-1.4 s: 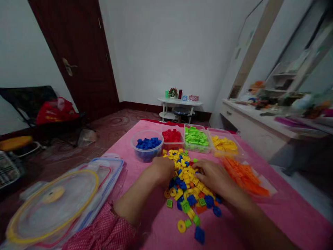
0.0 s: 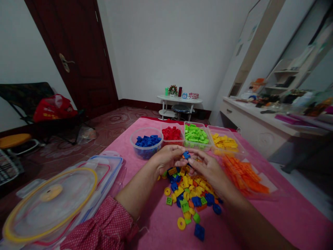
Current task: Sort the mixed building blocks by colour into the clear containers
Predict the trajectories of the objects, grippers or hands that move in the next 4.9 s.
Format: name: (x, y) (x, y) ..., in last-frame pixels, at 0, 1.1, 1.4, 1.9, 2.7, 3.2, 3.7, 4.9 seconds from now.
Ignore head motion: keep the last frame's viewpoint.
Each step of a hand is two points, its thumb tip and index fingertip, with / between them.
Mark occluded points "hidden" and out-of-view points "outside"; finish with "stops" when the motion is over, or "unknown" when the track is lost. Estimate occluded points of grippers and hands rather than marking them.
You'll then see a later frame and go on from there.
small bunch of blue blocks: (186, 156) (186, 158) (155, 139) hidden hidden hidden hidden hidden
small bunch of blue blocks: hidden hidden hidden hidden (175, 186) (187, 160) (169, 144) hidden
right hand: (189, 159)/(186, 150) (194, 156)/(193, 149) (185, 169)/(180, 166) (186, 174)/(185, 174) (172, 189)/(171, 186) (189, 161)/(189, 163) (189, 159)/(187, 156) (178, 177)/(176, 173)

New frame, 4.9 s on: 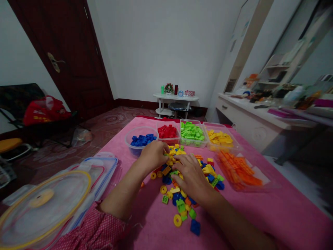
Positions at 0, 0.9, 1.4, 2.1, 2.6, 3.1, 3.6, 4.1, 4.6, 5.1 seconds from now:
small bunch of green blocks: hidden (180, 159) (183, 156) (193, 129) hidden hidden hidden hidden hidden hidden
left hand: (167, 158)/(170, 155) (178, 153)/(177, 156) (177, 159)/(183, 153) (176, 163)/(185, 160) (179, 166)/(186, 165) (180, 165)/(186, 165) (179, 165)/(185, 166) (178, 165)/(184, 166) (177, 163)/(182, 162) (165, 151)/(170, 148)
right hand: (173, 175)/(172, 171) (180, 166)/(176, 152) (181, 162)/(177, 149) (186, 132)/(188, 122) (186, 163)/(182, 156) (194, 175)/(187, 166) (205, 142)/(204, 141) (197, 167)/(198, 150) (201, 163)/(199, 158) (174, 147)/(167, 145)

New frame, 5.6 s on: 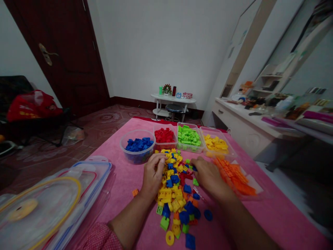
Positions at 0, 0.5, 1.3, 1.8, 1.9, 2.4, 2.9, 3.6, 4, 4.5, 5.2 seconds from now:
small bunch of blue blocks: hidden (179, 178) (174, 160) (172, 170) (170, 171) (136, 135) hidden hidden hidden hidden hidden
left hand: (164, 159)/(169, 160) (182, 183)/(182, 177) (175, 161)/(177, 158) (173, 157)/(178, 161) (172, 156)/(178, 161) (147, 131)/(147, 131) (162, 151)/(166, 148) (173, 168)/(176, 168) stops
right hand: (199, 170)/(191, 165) (196, 176)/(189, 171) (195, 185)/(191, 183) (181, 167)/(175, 159) (180, 167)/(175, 161) (174, 171)/(172, 176) (203, 169)/(194, 159) (194, 169)/(188, 165) (193, 176)/(190, 171) (195, 173)/(191, 157) (192, 175)/(187, 172)

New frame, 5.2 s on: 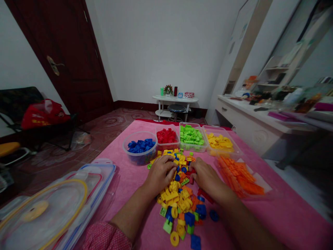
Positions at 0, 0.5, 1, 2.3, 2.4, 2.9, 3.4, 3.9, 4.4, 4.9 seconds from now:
red block: (192, 172) (197, 164) (168, 131) hidden hidden hidden hidden hidden hidden hidden
small bunch of blue blocks: hidden hidden hidden (175, 164) (174, 164) (174, 161) (173, 164) (176, 166) (178, 161) (150, 141)
left hand: (175, 168)/(178, 168) (175, 168)/(178, 168) (174, 168)/(179, 167) (176, 167)/(178, 161) (175, 166)/(178, 160) (174, 165)/(177, 158) (176, 166)/(178, 161) (178, 169)/(182, 165) (178, 167)/(181, 154) (156, 144)/(158, 138)
right hand: (195, 175)/(191, 172) (194, 168)/(192, 169) (169, 132)/(171, 122) (191, 167)/(187, 171) (191, 167)/(187, 169) (193, 176)/(183, 175) (194, 183)/(184, 181) (195, 186)/(187, 183) (180, 159)/(181, 165) (175, 160)/(173, 155)

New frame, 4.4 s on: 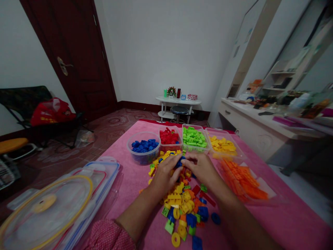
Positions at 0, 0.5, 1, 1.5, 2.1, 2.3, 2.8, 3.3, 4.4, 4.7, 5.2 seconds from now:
small bunch of blue blocks: (181, 162) (154, 141) hidden hidden hidden hidden hidden hidden hidden hidden hidden
small bunch of blue blocks: hidden hidden hidden hidden (203, 212) (203, 212) (194, 180) (182, 162) (174, 172) (162, 159) (147, 143)
left hand: (181, 168)/(185, 156) (160, 144)/(161, 138) (153, 147)/(151, 147) (153, 147)/(152, 147) (161, 162)/(162, 164) (161, 158)/(162, 160) (168, 156)/(167, 159) (171, 157)/(172, 160) (178, 153)/(185, 166) unknown
right hand: (183, 160)/(184, 166) (178, 161)/(176, 155) (177, 164)/(173, 164) (181, 163)/(177, 163) (200, 182)/(197, 183) (208, 219)/(199, 201) (192, 184)/(187, 176) (179, 164)/(175, 158) (178, 167)/(175, 159) (176, 168)/(173, 165) (147, 212)/(136, 208)

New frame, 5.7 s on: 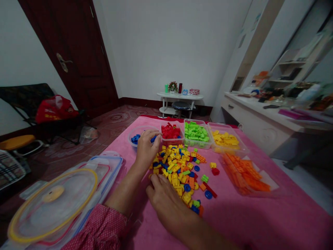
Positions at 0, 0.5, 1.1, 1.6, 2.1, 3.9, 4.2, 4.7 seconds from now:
small bunch of orange blocks: hidden hidden hidden hidden (176, 145) (204, 146) (258, 139) hidden
left hand: (159, 136)/(163, 135) (164, 139)/(168, 139) (160, 187)/(162, 175) (174, 154)/(176, 153) (175, 132)/(183, 134) (191, 136)/(200, 140) (186, 137)/(189, 140) (195, 175)/(204, 175)
right hand: (159, 194)/(147, 196) (178, 169)/(173, 169) (200, 177)/(200, 177) (199, 183)/(198, 182) (199, 189)/(196, 183) (218, 136)/(216, 137) (258, 130)/(256, 129) (206, 153)/(199, 148)

